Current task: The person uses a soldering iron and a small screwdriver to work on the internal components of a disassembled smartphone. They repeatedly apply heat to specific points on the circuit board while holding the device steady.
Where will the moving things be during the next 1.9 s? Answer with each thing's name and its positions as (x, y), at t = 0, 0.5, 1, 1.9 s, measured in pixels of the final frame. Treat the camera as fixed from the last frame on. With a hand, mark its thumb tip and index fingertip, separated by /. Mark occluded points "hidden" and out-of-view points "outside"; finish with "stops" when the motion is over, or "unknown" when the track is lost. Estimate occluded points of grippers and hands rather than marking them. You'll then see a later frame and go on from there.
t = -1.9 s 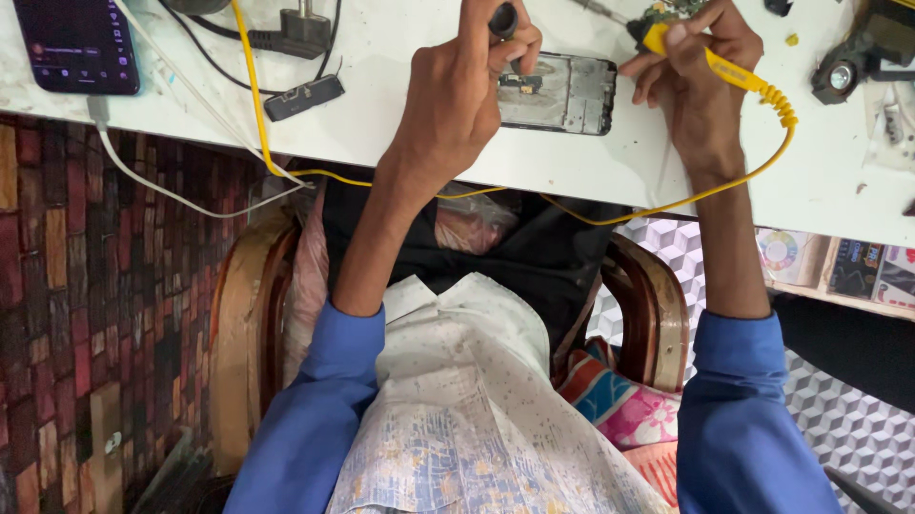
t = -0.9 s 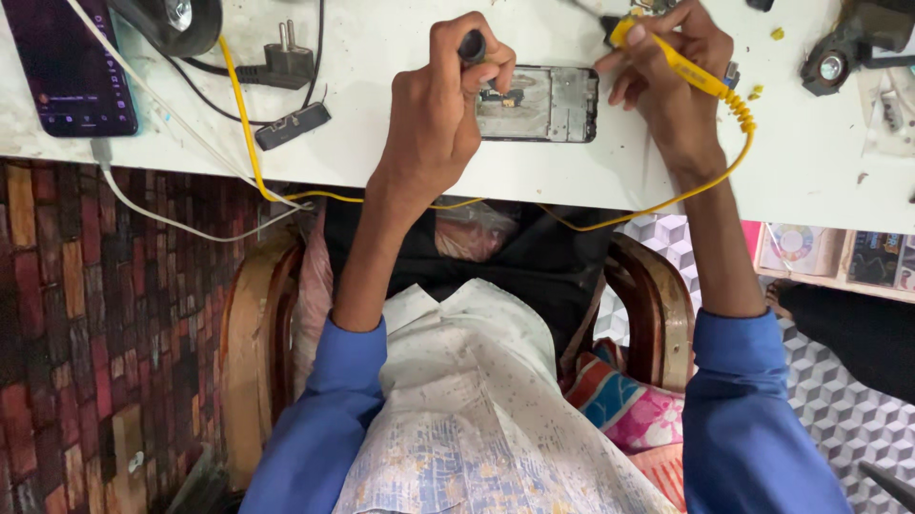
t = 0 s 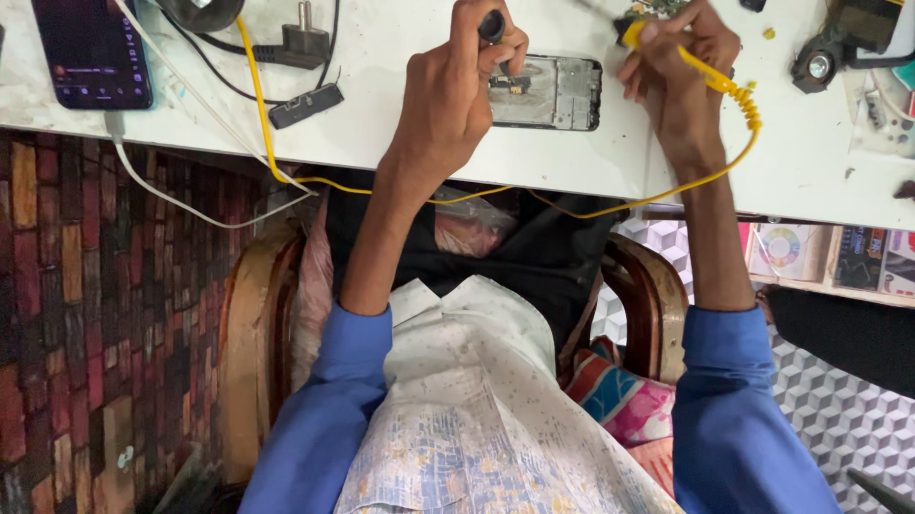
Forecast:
yellow soldering iron: (639, 34) (697, 98) (695, 124) (671, 129)
left hand: (483, 52)/outside (496, 46)/(508, 7) (489, 54)/(503, 3) (494, 50)/(496, 21)
right hand: (645, 27)/(654, 49) (694, 100)/(714, 93) (749, 125)/(710, 120) (711, 113)/(684, 126)

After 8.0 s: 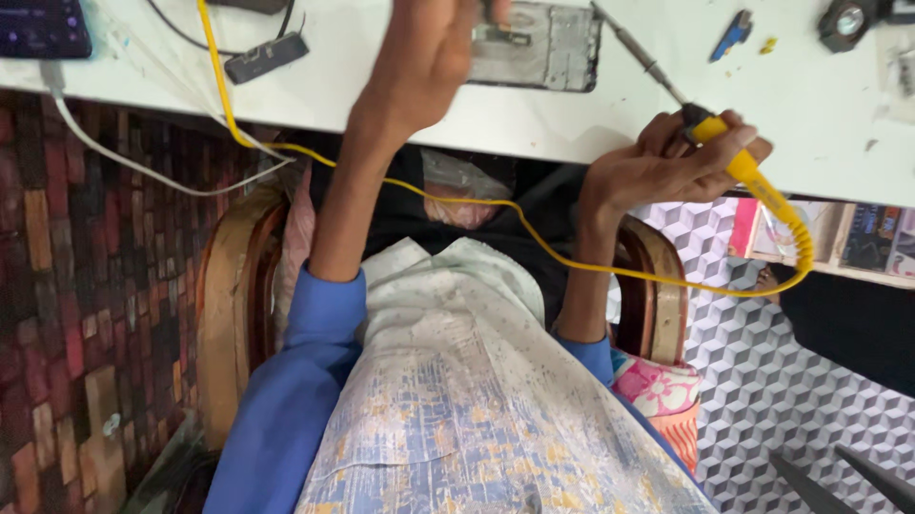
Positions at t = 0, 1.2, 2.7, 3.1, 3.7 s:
yellow soldering iron: (708, 128) (708, 130) (710, 112) (667, 94) (664, 96)
left hand: outside/(483, 7) outside/(456, 22) unknown
right hand: (743, 137)/(718, 119) (748, 137)/(719, 127) (770, 116)/(733, 107) (716, 86)/(698, 83) (709, 95)/(686, 88)

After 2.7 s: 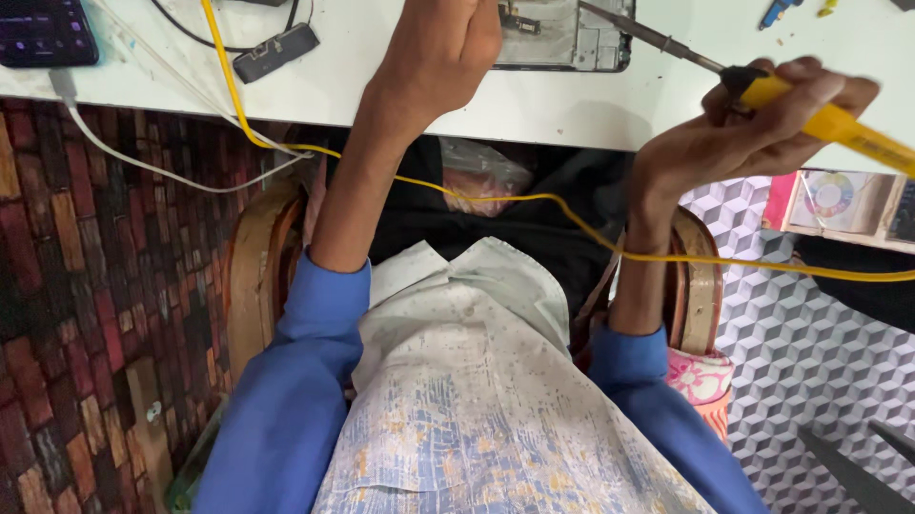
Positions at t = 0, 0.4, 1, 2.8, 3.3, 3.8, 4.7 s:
yellow soldering iron: (762, 90) (713, 71) (709, 73) hidden hidden outside outside
right hand: (834, 94)/(789, 83) (772, 62)/(748, 57) (763, 72)/(734, 62) (711, 10)/(720, 11) outside/(776, 10) outside outside

